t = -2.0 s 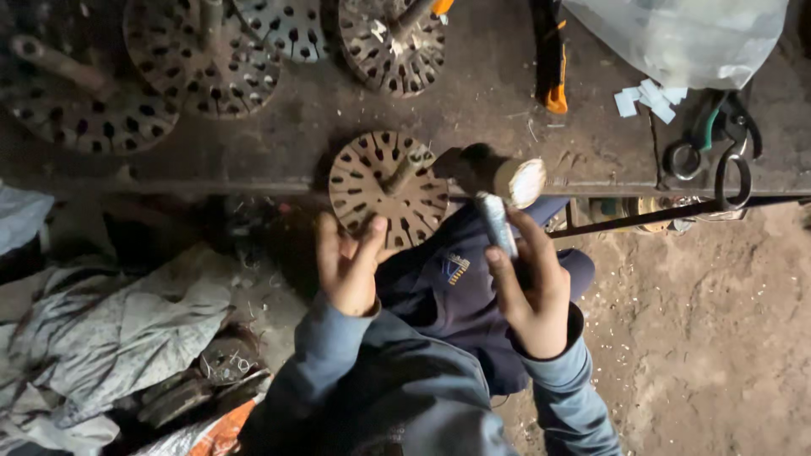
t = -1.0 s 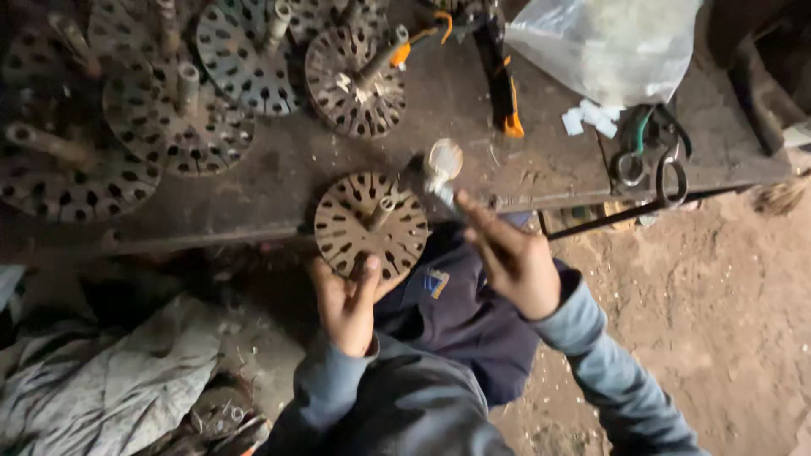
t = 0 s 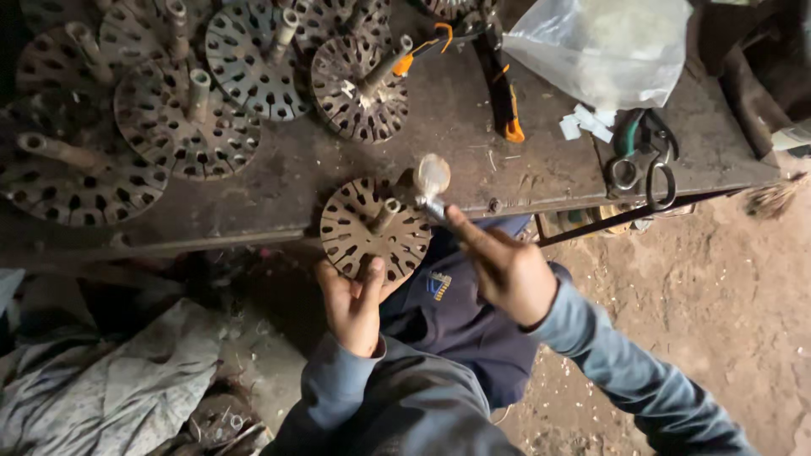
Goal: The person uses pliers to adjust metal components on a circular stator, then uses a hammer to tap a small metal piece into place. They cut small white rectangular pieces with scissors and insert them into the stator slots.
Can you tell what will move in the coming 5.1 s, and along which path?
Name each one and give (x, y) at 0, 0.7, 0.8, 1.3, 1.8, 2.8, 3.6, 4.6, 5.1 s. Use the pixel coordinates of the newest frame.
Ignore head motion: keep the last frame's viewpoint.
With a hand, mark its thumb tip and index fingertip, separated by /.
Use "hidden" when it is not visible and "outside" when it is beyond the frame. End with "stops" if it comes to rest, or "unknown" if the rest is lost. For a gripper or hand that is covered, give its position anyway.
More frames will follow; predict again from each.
round slotted metal stator with shaft: (375, 231) (378, 230) (379, 231) (377, 228) (434, 252) (509, 158) (544, 109) (560, 102) (560, 102)
metal hammer with white tip: (450, 219) (461, 224) (482, 218) (457, 222) (540, 164) (719, 131) (702, 153) stops
large metal scissors: (654, 152) (654, 152) (654, 152) (654, 152) (654, 152) (654, 152) (654, 152) (654, 152) (646, 189)
left hand: (378, 265)/(354, 244) (381, 265)/(357, 241) (383, 264)/(359, 241) (380, 263)/(357, 242) (400, 276)/(395, 243) (476, 134)/(477, 131) (556, 122)/(556, 106) (632, 133)/(646, 118) (571, 164)/(579, 147)
right hand: (470, 253)/(452, 207) (479, 256)/(471, 217) (491, 245)/(488, 208) (472, 254)/(461, 213) (537, 196)/(545, 161) (699, 148)/(716, 137) (609, 202)/(618, 184) (668, 201)/(685, 185) (645, 187)/(674, 184)

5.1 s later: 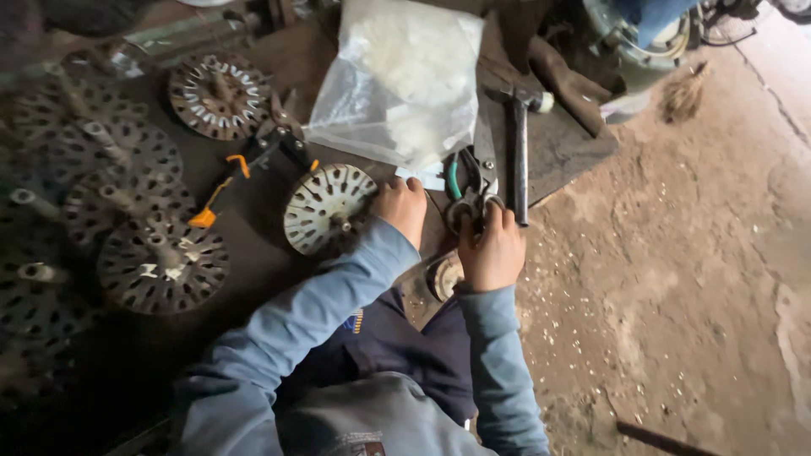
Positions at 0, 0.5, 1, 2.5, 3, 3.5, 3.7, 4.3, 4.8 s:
large metal scissors: (483, 194) (480, 249) (438, 261) (460, 261) (422, 286) (420, 284) (420, 286) (448, 234) (476, 164)
small white rectangular piece: hidden hidden (424, 203) (422, 202) (425, 194) (429, 192) (427, 193) (412, 190) (436, 188)
left hand: (408, 204)/(407, 185) (429, 205)/(430, 200) (424, 210)/(428, 193) (427, 212)/(429, 197) (418, 194)/(424, 184) (421, 203)/(430, 191) (421, 207)/(430, 196) (409, 186)/(415, 178) (428, 195)/(434, 182)
right hand: (466, 210)/(489, 193) (484, 303)/(466, 289) (415, 305)/(437, 279) (429, 304)/(433, 296) (402, 337)/(412, 308) (387, 330)/(411, 328) (388, 334)/(412, 333) (421, 277)/(431, 268) (437, 211)/(442, 198)

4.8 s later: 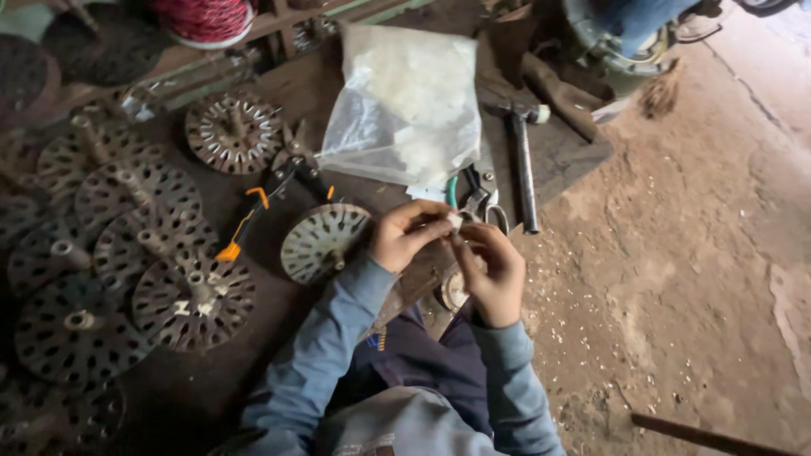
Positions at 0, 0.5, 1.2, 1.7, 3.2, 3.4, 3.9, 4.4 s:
round slotted metal stator with shaft: (326, 243) (326, 243) (326, 243) (308, 236) (354, 244) (363, 251) (410, 288) (404, 285)
small white rectangular piece: (454, 222) (454, 227) (430, 252) (350, 273) hidden hidden hidden hidden
left hand: (445, 228)/(450, 214) (444, 231)/(446, 223) (430, 251)/(415, 246) (323, 260)/(289, 233) (334, 239)/(324, 223) (347, 243)/(335, 227) (384, 287)/(370, 242) (368, 279)/(357, 237)
right hand: (457, 244)/(461, 232) (457, 236)/(457, 226) (428, 271)/(433, 250) (354, 280)/(363, 271) (340, 230)/(343, 198) (355, 235)/(359, 202) (398, 266)/(419, 241) (392, 266)/(409, 240)

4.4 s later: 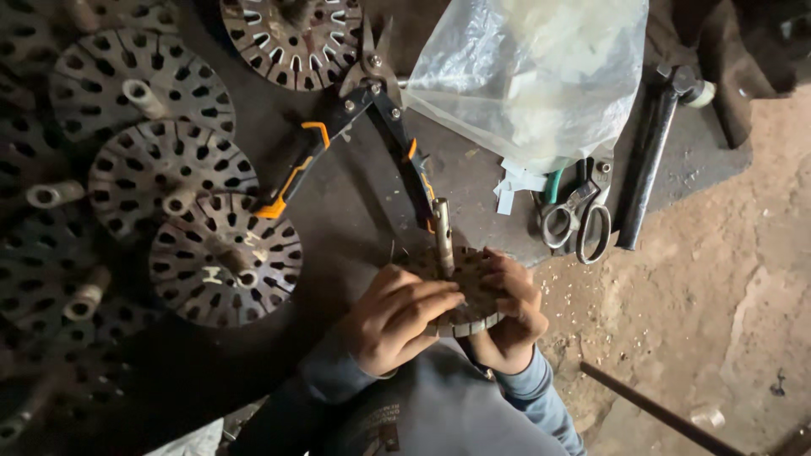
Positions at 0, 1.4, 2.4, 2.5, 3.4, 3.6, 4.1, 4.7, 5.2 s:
round slotted metal stator with shaft: (452, 294) (440, 320) (478, 367) stops
large metal scissors: (589, 190) (589, 190) (580, 228) (582, 231) (482, 295) (475, 286) (470, 298) (481, 278) (435, 290)
small white rectangular piece: hidden hidden hidden hidden (543, 309) (533, 299) (532, 319) (530, 344) (515, 313)
left hand: (440, 329)/(455, 290) (395, 329)/(384, 291) (528, 245)/(529, 227) (526, 245)/(527, 234) (520, 319)/(530, 297) (507, 309)/(515, 287) (514, 322)/(523, 304) (536, 362)/(540, 341) (507, 325)/(514, 298)
right hand: (465, 306)/(506, 301) (446, 290)/(469, 260) (572, 286)/(602, 283) (569, 295)/(596, 295) (472, 382)/(505, 300) (466, 339)/(495, 304) (478, 343)/(487, 312) (456, 342)/(464, 323) (431, 374)/(435, 353)

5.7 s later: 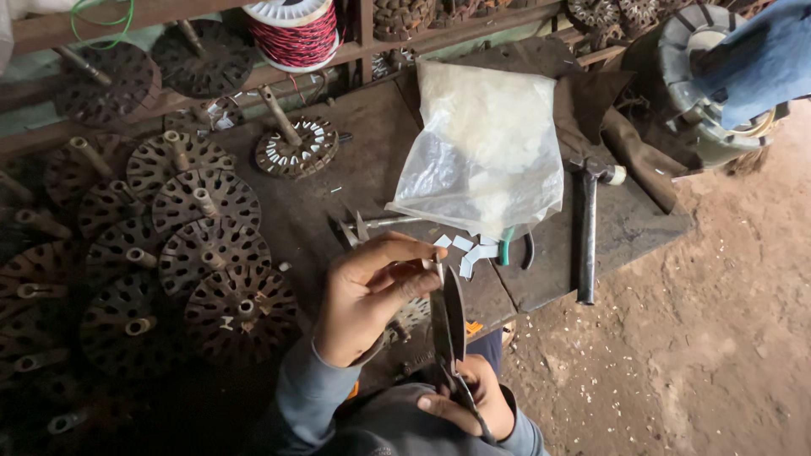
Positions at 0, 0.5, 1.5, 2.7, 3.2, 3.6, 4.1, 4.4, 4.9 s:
large metal scissors: (450, 348) (454, 350) (466, 329) (462, 327) (453, 325) (441, 329) (453, 327) (457, 325) (538, 221)
small white rectangular piece: (437, 265) (461, 268) (470, 282) (413, 263) (419, 261) (432, 261) (456, 273) (455, 271) (374, 257)
left hand: (432, 282)/(434, 253) (454, 290)/(456, 258) (468, 296)/(467, 274) (430, 271)/(415, 251) (430, 276)/(426, 253) (433, 271)/(426, 232) (454, 279)/(450, 264) (454, 280)/(450, 265) (375, 268)/(366, 251)
right hand: (422, 400)/(451, 401) (432, 403)/(431, 375) (423, 372)/(431, 370) (430, 380)/(435, 354) (424, 395)/(426, 359) (412, 399)/(418, 360) (417, 379)/(434, 373) (423, 377)/(441, 374) (517, 272)/(523, 256)

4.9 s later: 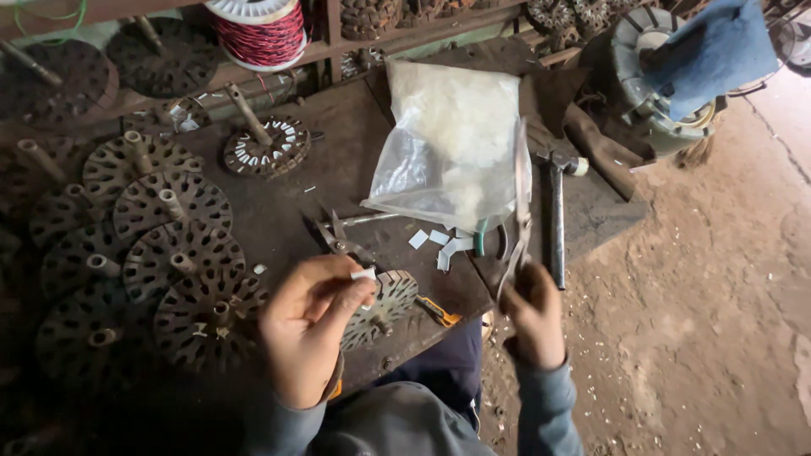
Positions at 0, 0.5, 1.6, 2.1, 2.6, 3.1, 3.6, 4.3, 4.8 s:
round slotted metal stator with shaft: (381, 308) (381, 308) (381, 308) (381, 308) (353, 247) (368, 266) (373, 278) (374, 310) (374, 310)
large metal scissors: (521, 231) (525, 206) (525, 206) (525, 206) (525, 206) (525, 206) (525, 206) (525, 206) (540, 231)
small white rectangular piece: (364, 275) (425, 293) (376, 399) (372, 329) hidden hidden hidden hidden hidden
left hand: (366, 286)/(356, 269) (417, 305)/(417, 290) (378, 405)/(366, 411) (352, 341)/(349, 336) (346, 273)/(343, 266) (374, 283)/(348, 271) (376, 285)/(349, 271) (469, 252)/(454, 213) (457, 258)/(452, 241)
right hand: (503, 282)/(508, 266) (477, 291)/(475, 276) (383, 401)/(380, 393) (381, 341)/(383, 326) (381, 286)/(385, 279) (382, 278)/(392, 241) (380, 279)/(388, 243) (524, 241)/(541, 229) (512, 277)/(544, 255)

